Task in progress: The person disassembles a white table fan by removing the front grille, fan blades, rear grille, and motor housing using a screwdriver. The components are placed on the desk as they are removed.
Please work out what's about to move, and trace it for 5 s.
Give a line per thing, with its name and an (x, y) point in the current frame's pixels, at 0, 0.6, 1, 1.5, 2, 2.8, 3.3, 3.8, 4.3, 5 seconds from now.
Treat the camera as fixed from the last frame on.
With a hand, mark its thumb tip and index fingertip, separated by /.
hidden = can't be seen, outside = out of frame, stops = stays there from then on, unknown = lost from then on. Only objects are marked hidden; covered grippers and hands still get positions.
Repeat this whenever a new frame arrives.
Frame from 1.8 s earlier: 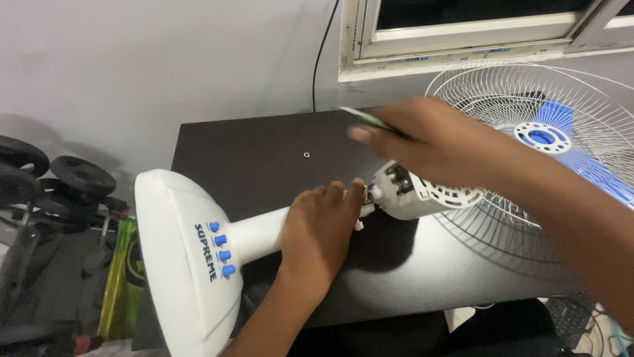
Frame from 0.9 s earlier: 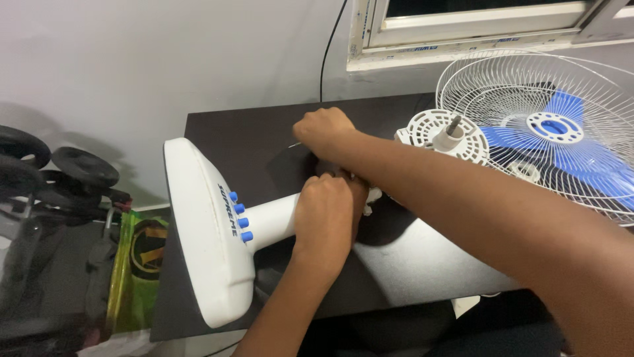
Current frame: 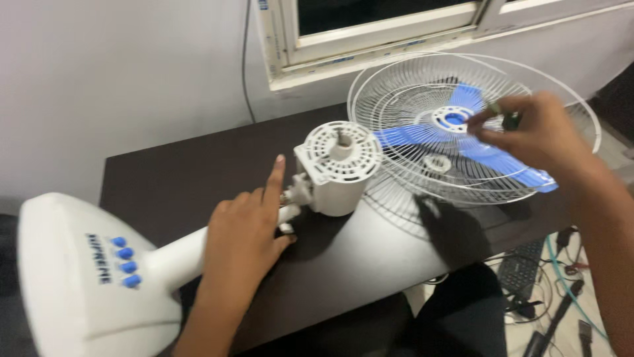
white table fan body: (196, 252) (191, 256) (190, 256) (191, 255) (188, 241) (177, 230) (176, 227) (177, 226) (177, 227) (178, 234)
green-handled screwdriver: (501, 113) (464, 137) (464, 137) (469, 134) (460, 138) (329, 237) (305, 228) (305, 228) (288, 219) (292, 216)
left hand: (291, 245)/(280, 157) (283, 237)/(279, 164) (280, 234)/(277, 166) (278, 231)/(277, 166) (264, 222)/(274, 168) (266, 217)/(255, 187) (270, 215)/(253, 189) (272, 216)/(253, 191) (269, 215)/(252, 191) (272, 218)/(252, 201)
right hand: (469, 133)/(467, 121) (452, 152)/(456, 140) (454, 154)/(453, 146) (454, 151)/(452, 143) (438, 150)/(443, 130) (324, 243)/(316, 226) (299, 232)/(295, 220) (301, 230)/(296, 218) (302, 237)/(292, 216) (309, 237)/(299, 216)

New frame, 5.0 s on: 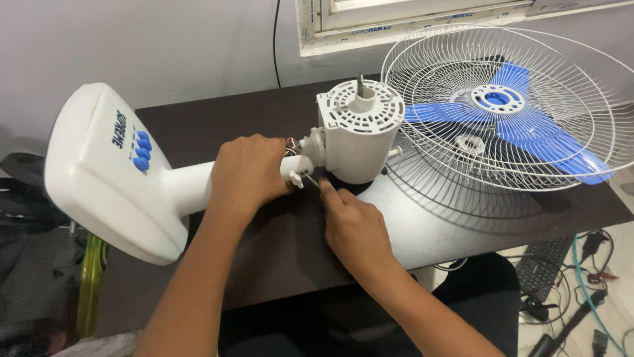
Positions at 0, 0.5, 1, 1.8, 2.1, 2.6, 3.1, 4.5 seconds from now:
white table fan body: (203, 185) (204, 185) (205, 184) (202, 178) (204, 178) (205, 178) (206, 178) (187, 184)
green-handled screwdriver: (313, 181) (312, 187) (325, 192) (312, 169) (318, 175) (314, 171) (325, 180) (322, 175)
left hand: (293, 182)/(275, 163) (293, 186)/(276, 167) (295, 183)/(276, 164) (285, 180)/(271, 159) (288, 181)/(272, 160) (288, 181)/(273, 160) (289, 181)/(273, 160) (292, 185)/(282, 139)
right hand: (329, 205)/(321, 182) (325, 199)/(320, 186) (326, 201)/(324, 193) (334, 197)/(322, 166) (321, 186)/(324, 171) (327, 188)/(322, 170) (321, 181)/(325, 180) (319, 181)/(320, 172)

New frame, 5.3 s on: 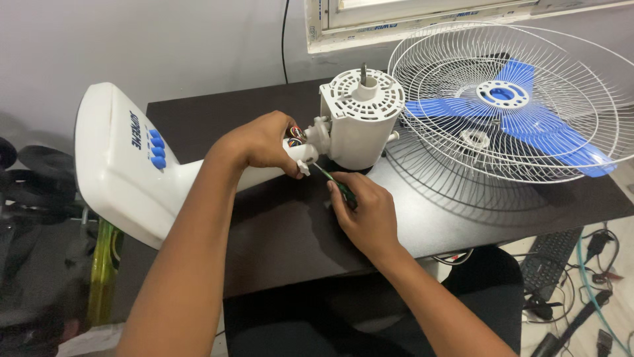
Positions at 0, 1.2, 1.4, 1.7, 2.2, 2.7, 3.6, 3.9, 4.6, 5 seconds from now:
green-handled screwdriver: (337, 184) (324, 177) (324, 176) (325, 178) (329, 182) (325, 179) (327, 178) (328, 182) (327, 184) (324, 179)
right hand: (329, 185)/(332, 176) (326, 183)/(328, 179) (327, 183)/(327, 182) (327, 181)/(324, 182) (329, 181)/(324, 185) (324, 184)/(327, 179) (327, 183)/(324, 178) (326, 184)/(324, 177) (322, 183)/(318, 175) (325, 182)/(317, 175)

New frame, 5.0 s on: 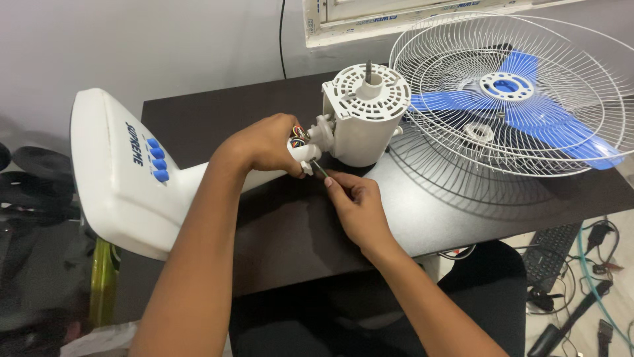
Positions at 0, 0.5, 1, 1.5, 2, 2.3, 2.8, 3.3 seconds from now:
right hand: (327, 178)/(318, 171) (326, 173)/(325, 167) (333, 186)/(331, 169) (328, 186)/(327, 167) (327, 176)/(309, 190) (321, 180)/(310, 187) (327, 176)/(312, 186) (325, 185)/(324, 176)

